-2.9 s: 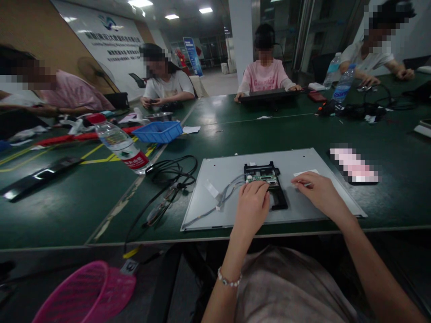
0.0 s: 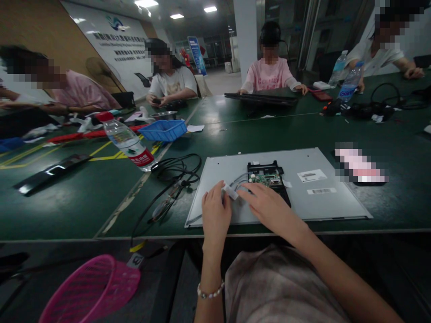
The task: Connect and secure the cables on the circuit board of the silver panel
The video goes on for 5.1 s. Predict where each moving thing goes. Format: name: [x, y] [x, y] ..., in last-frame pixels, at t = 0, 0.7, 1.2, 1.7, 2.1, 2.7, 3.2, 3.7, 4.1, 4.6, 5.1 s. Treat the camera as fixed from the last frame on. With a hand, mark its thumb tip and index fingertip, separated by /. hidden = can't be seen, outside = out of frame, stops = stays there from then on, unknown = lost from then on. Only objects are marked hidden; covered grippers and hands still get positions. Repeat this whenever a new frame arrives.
white tape strip: [230, 191] [232, 190] [229, 188] [227, 189] [223, 192] [216, 199] hidden hidden hidden hidden hidden
left hand: [226, 195]/[226, 183] [228, 195]/[231, 188] [232, 191]/[230, 185] [231, 188]/[230, 180] [244, 199]/[244, 186] [222, 193]/[226, 192] [237, 177]/[240, 174] [256, 162]/[257, 161] [255, 162]/[257, 163] [255, 149]/[255, 152] [251, 149]/[252, 151]
right hand: [253, 202]/[238, 193] [236, 217]/[231, 207] [236, 240]/[233, 209] [277, 202]/[267, 190] [291, 190]/[286, 183] [308, 182]/[302, 178] [293, 193]/[284, 185] [292, 194]/[284, 183] [293, 195]/[284, 183] [292, 195]/[283, 183] [291, 193]/[282, 181]

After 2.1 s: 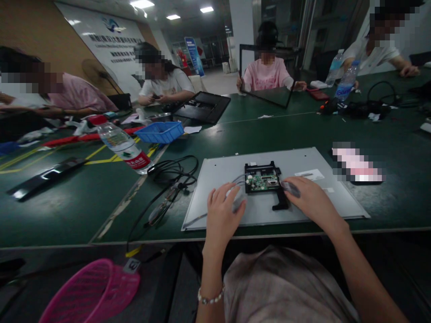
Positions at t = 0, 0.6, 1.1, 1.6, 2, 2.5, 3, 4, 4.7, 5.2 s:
white tape strip: [220, 196] [213, 203] hidden hidden hidden hidden hidden hidden hidden [214, 189]
left hand: [241, 201]/[240, 189] [219, 196]/[223, 195] [234, 179]/[236, 177] [253, 164]/[254, 163] [252, 164]/[254, 164] [252, 151]/[252, 154] [248, 151]/[249, 153] [251, 163]/[252, 167] [252, 170]/[254, 168] [267, 195]/[273, 192]
right hand: [288, 191]/[283, 184] [305, 183]/[299, 179] [290, 194]/[281, 186] [289, 196]/[281, 184] [290, 197]/[281, 185] [289, 196]/[280, 185] [288, 194]/[279, 182] [290, 195]/[279, 184] [300, 185]/[296, 175] [303, 181]/[298, 180]

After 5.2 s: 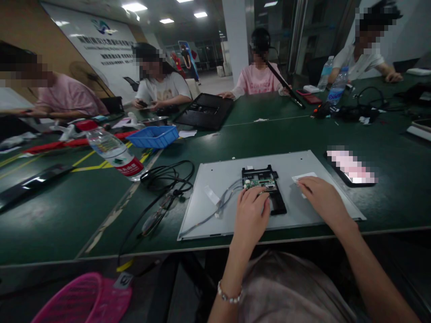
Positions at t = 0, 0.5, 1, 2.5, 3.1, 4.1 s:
white tape strip: [213, 196] [213, 196] [213, 196] [227, 205] [227, 204] [216, 193]
left hand: [266, 201]/[272, 197] [268, 204]/[273, 200] [246, 203]/[250, 194] [226, 207]/[229, 203] [226, 208]/[227, 199] [215, 205]/[220, 201]
right hand: [301, 186]/[297, 185] [281, 188]/[280, 193] [285, 190]/[281, 187] [288, 193]/[280, 190] [300, 191]/[293, 185] [307, 192]/[298, 184]

